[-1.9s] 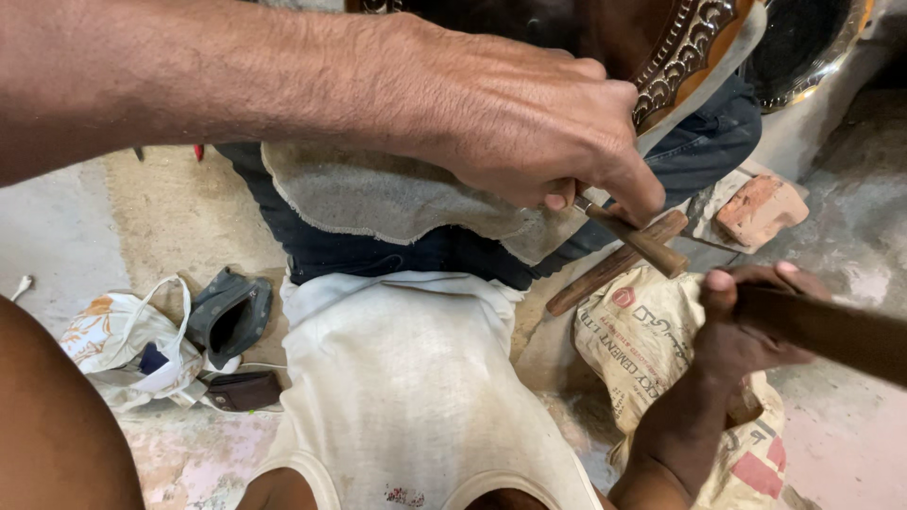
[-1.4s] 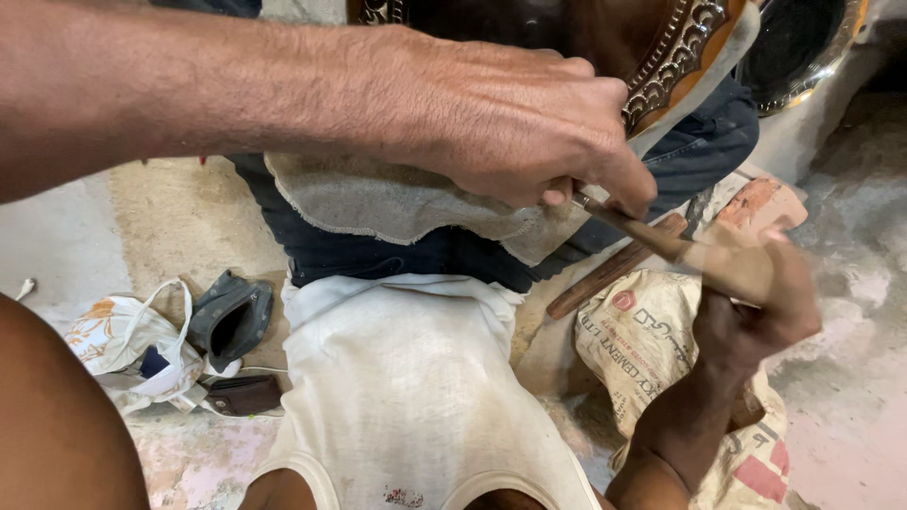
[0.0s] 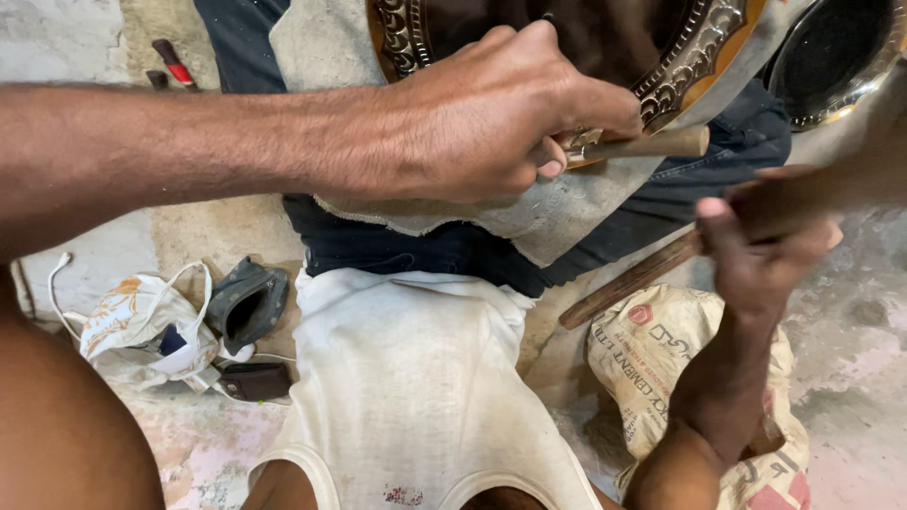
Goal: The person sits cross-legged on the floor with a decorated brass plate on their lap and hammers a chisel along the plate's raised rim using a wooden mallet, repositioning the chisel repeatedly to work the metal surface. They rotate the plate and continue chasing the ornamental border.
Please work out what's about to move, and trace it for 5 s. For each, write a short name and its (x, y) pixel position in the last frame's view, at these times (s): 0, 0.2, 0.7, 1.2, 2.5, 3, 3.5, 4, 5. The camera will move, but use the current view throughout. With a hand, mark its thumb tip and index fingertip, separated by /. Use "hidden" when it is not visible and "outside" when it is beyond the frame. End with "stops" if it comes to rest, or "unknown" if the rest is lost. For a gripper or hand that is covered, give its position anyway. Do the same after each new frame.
wooden-handled chisel: (631, 146) (631, 154) (606, 201) (578, 231) (564, 183) (564, 156) (542, 164) (507, 230) (517, 236)
wooden mallet: (829, 191) (824, 207) (714, 266) (658, 291) (748, 266) (653, 212) (734, 254) (606, 289) (630, 347)
left hand: (553, 140)/(614, 131) (566, 155)/(632, 128) (548, 164)/(613, 175) (488, 167)/(549, 183) (477, 157)/(517, 167) (471, 131)/(526, 139) (374, 126)/(414, 143) (380, 133)/(404, 141) (425, 145)/(422, 146)
right hand: (705, 200)/(745, 181) (694, 217)/(735, 196) (662, 280)/(712, 262) (612, 294)/(668, 280) (608, 274)/(636, 258) (607, 267)/(636, 245) (577, 281)/(596, 265) (546, 303)/(578, 295) (511, 307)/(521, 322)

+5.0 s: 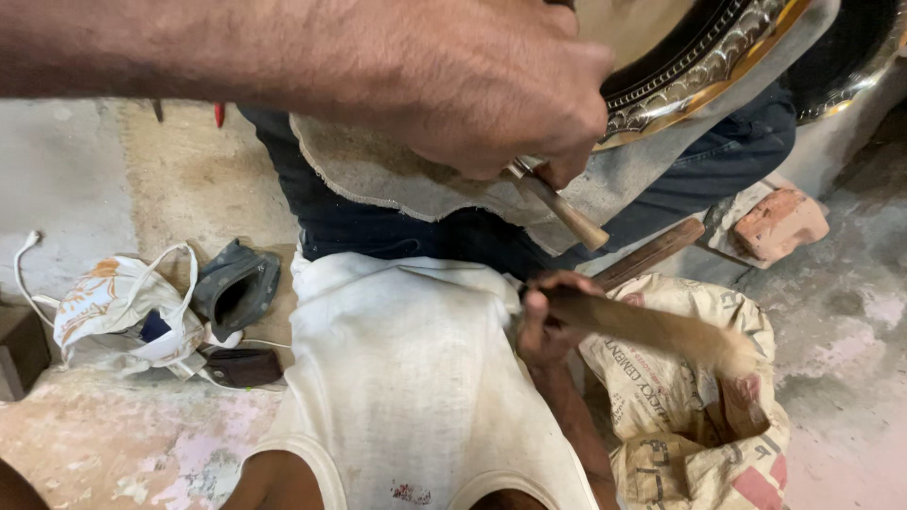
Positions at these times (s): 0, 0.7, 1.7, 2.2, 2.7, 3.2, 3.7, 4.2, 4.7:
wooden-handled chisel: (557, 204) (556, 158) (602, 101) outside (721, 107) (719, 172) (714, 175) (707, 176) (715, 111)
wooden mallet: (645, 327) (645, 262) (750, 229) (856, 34) outside outside outside outside (872, 194)
decorated brass plate: (609, 6) (609, 6) (609, 6) outside outside stops
left hand: (462, 99)/(455, 102) (479, 94)/(452, 88) (512, 82)/(478, 67) outside (631, 116)/(730, 86) (648, 159)/(729, 157) (651, 129)/(713, 154) (645, 145)/(663, 143) (626, 101)/(724, 90)
right hand: (522, 287)/(532, 302) (531, 294)/(571, 273) (585, 291)/(623, 259) (703, 113)/(858, 67) (839, 108)/outside (840, 210)/outside (879, 207)/outside (838, 196)/outside (805, 206)/(866, 196)

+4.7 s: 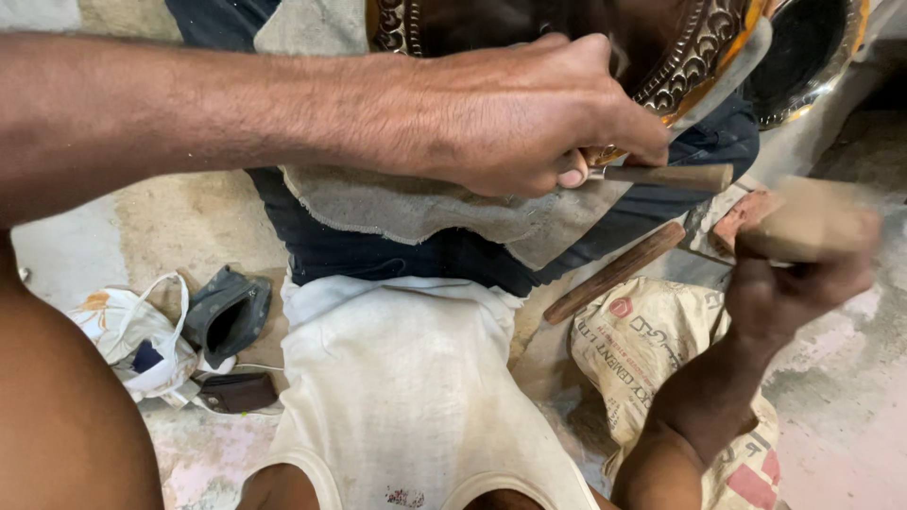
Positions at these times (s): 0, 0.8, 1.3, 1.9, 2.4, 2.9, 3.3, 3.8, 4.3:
wooden-handled chisel: (652, 176) (630, 152) (619, 151) (587, 217) (571, 226) (564, 209) (557, 192) (548, 171) (531, 165)
wooden mallet: (808, 227) (740, 160) (804, 222) (782, 308) (658, 280) (742, 281) (738, 262) (637, 216) (700, 223)
left hand: (576, 165)/(658, 157) (560, 151)/(633, 124) (529, 153)/(594, 126) (446, 156)/(526, 161) (443, 165)/(523, 168) (423, 162)/(499, 168) (401, 156)/(476, 160) (445, 141)/(512, 153) (432, 141)/(506, 142)
right hand: (755, 235)/(800, 232) (723, 192)/(750, 174) (705, 216)/(745, 212) (665, 267)/(710, 267) (598, 282)/(637, 264) (611, 271)/(643, 258) (620, 255)/(657, 242) (579, 250)/(608, 237) (603, 272)/(630, 248)

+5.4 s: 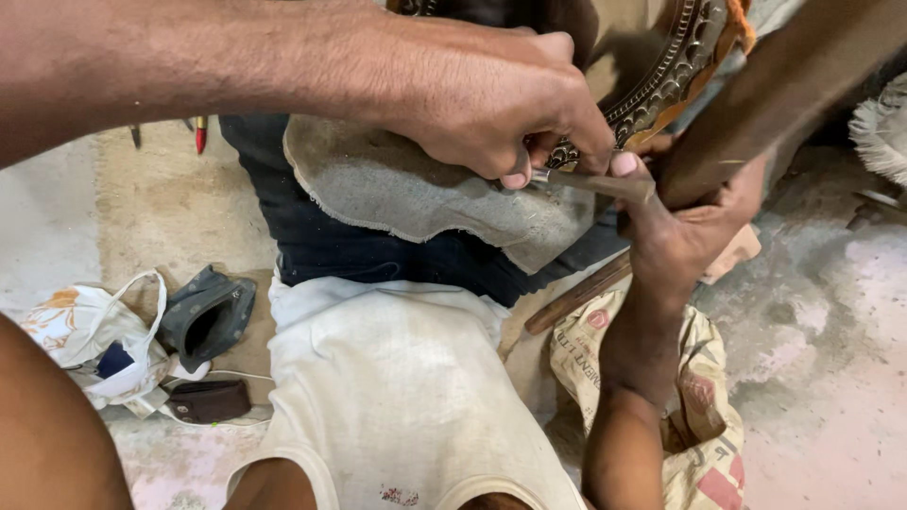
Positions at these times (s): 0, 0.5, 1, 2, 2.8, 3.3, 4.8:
wooden-handled chisel: (584, 183) (607, 197) (582, 224) (583, 203) (582, 164) (574, 146) (519, 223)
wooden mallet: (772, 92) (816, 173) (741, 345) (686, 280) (678, 243) (666, 218) (618, 337)
left hand: (485, 150)/(535, 142) (513, 148)/(541, 156) (487, 169)/(522, 173) (465, 158)/(508, 170) (443, 138)/(494, 159) (498, 111)/(564, 127) (477, 133)/(514, 134)
right hand: (636, 150)/(712, 121) (699, 183)/(797, 154) (669, 263)/(698, 278) (602, 276)/(624, 266) (597, 268)/(604, 263) (585, 268)/(593, 272) (525, 298)/(563, 287)

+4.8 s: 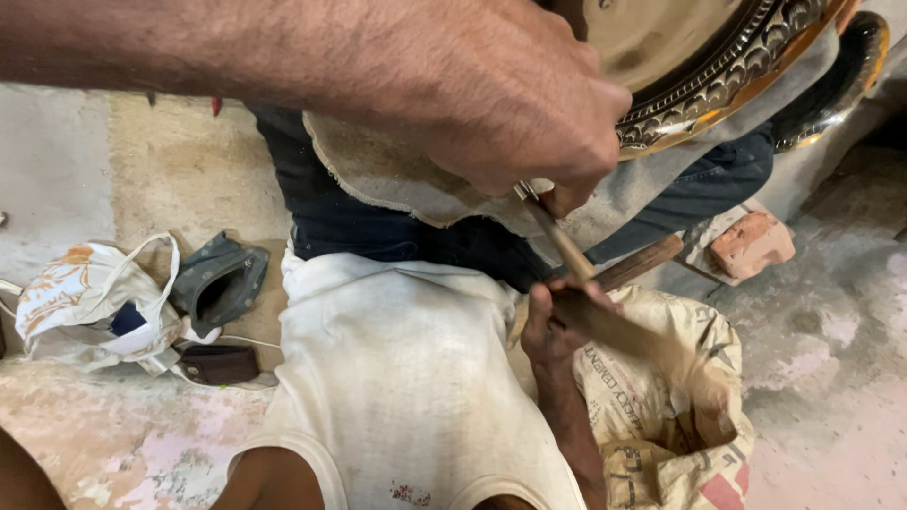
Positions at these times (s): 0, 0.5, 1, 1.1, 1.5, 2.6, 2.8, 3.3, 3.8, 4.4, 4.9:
wooden-handled chisel: (553, 229) (557, 220) (581, 188) (583, 187) (588, 171) outside outside (761, 162) (746, 191) (764, 210) (778, 194)
wooden mallet: (638, 343) (634, 335) (616, 282) (665, 306) (639, 273) (808, 49) outside outside (852, 182) (875, 306) (899, 288)
decorated brass plate: (616, 9) (616, 9) (616, 9) (616, 9) (616, 9) (625, 2) (673, 30) stops
left hand: (515, 131)/(555, 133) (515, 136)/(545, 134) (525, 141)/(546, 134) (532, 141)/(552, 132) (506, 147)/(518, 135) outside outside (687, 156)/(779, 142) (673, 180)/(760, 174) (672, 167)/(750, 186) (623, 143)/(694, 157)
right hand: (545, 295)/(584, 286) (532, 289)/(566, 291) (526, 296)/(567, 281) (547, 310)/(589, 288) (535, 313)/(577, 280) (674, 119)/(822, 89) (863, 85)/outside (779, 205)/(845, 190) (813, 254)/(859, 234) (819, 251)/(893, 257) (821, 238)/(901, 243)

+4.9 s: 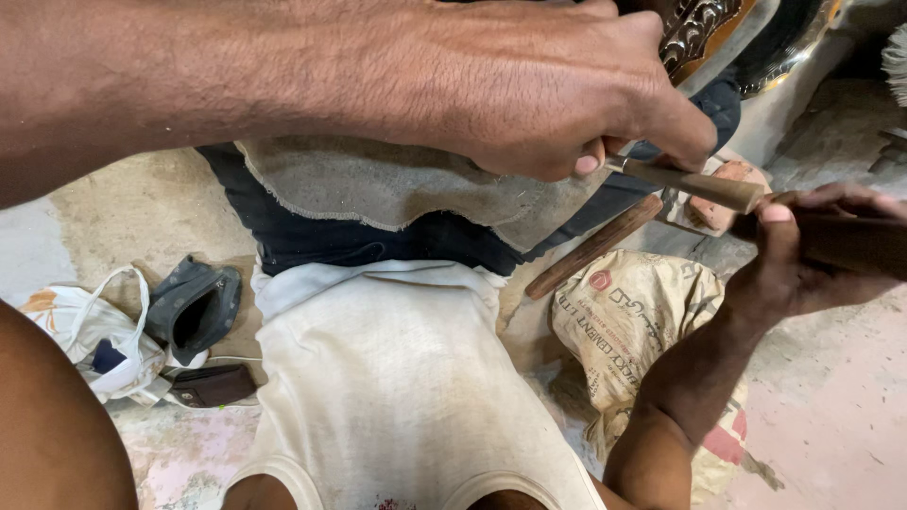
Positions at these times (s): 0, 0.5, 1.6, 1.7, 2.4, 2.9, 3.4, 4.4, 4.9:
wooden-handled chisel: (680, 181) (656, 151) (625, 181) (621, 202) (600, 205) (600, 191) (596, 164) (569, 201) (548, 219)
wooden mallet: (843, 244) (779, 179) (755, 224) (790, 263) (687, 248) (760, 272) (668, 197) (649, 249) (678, 322)
left hand: (520, 141)/(592, 149) (589, 140)/(645, 128) (552, 151)/(611, 162) (553, 173)/(614, 183) (393, 132)/(439, 131) (385, 141)/(430, 144) (398, 153)/(444, 142) (445, 124)/(492, 133) (463, 140)/(491, 150)
right hand: (766, 198)/(841, 197) (751, 176)/(802, 170) (697, 202)/(728, 205) (684, 213)/(712, 220) (639, 249)/(682, 237) (629, 240)/(671, 224) (624, 226)/(653, 208) (594, 254)/(639, 236) (561, 281)/(594, 272)

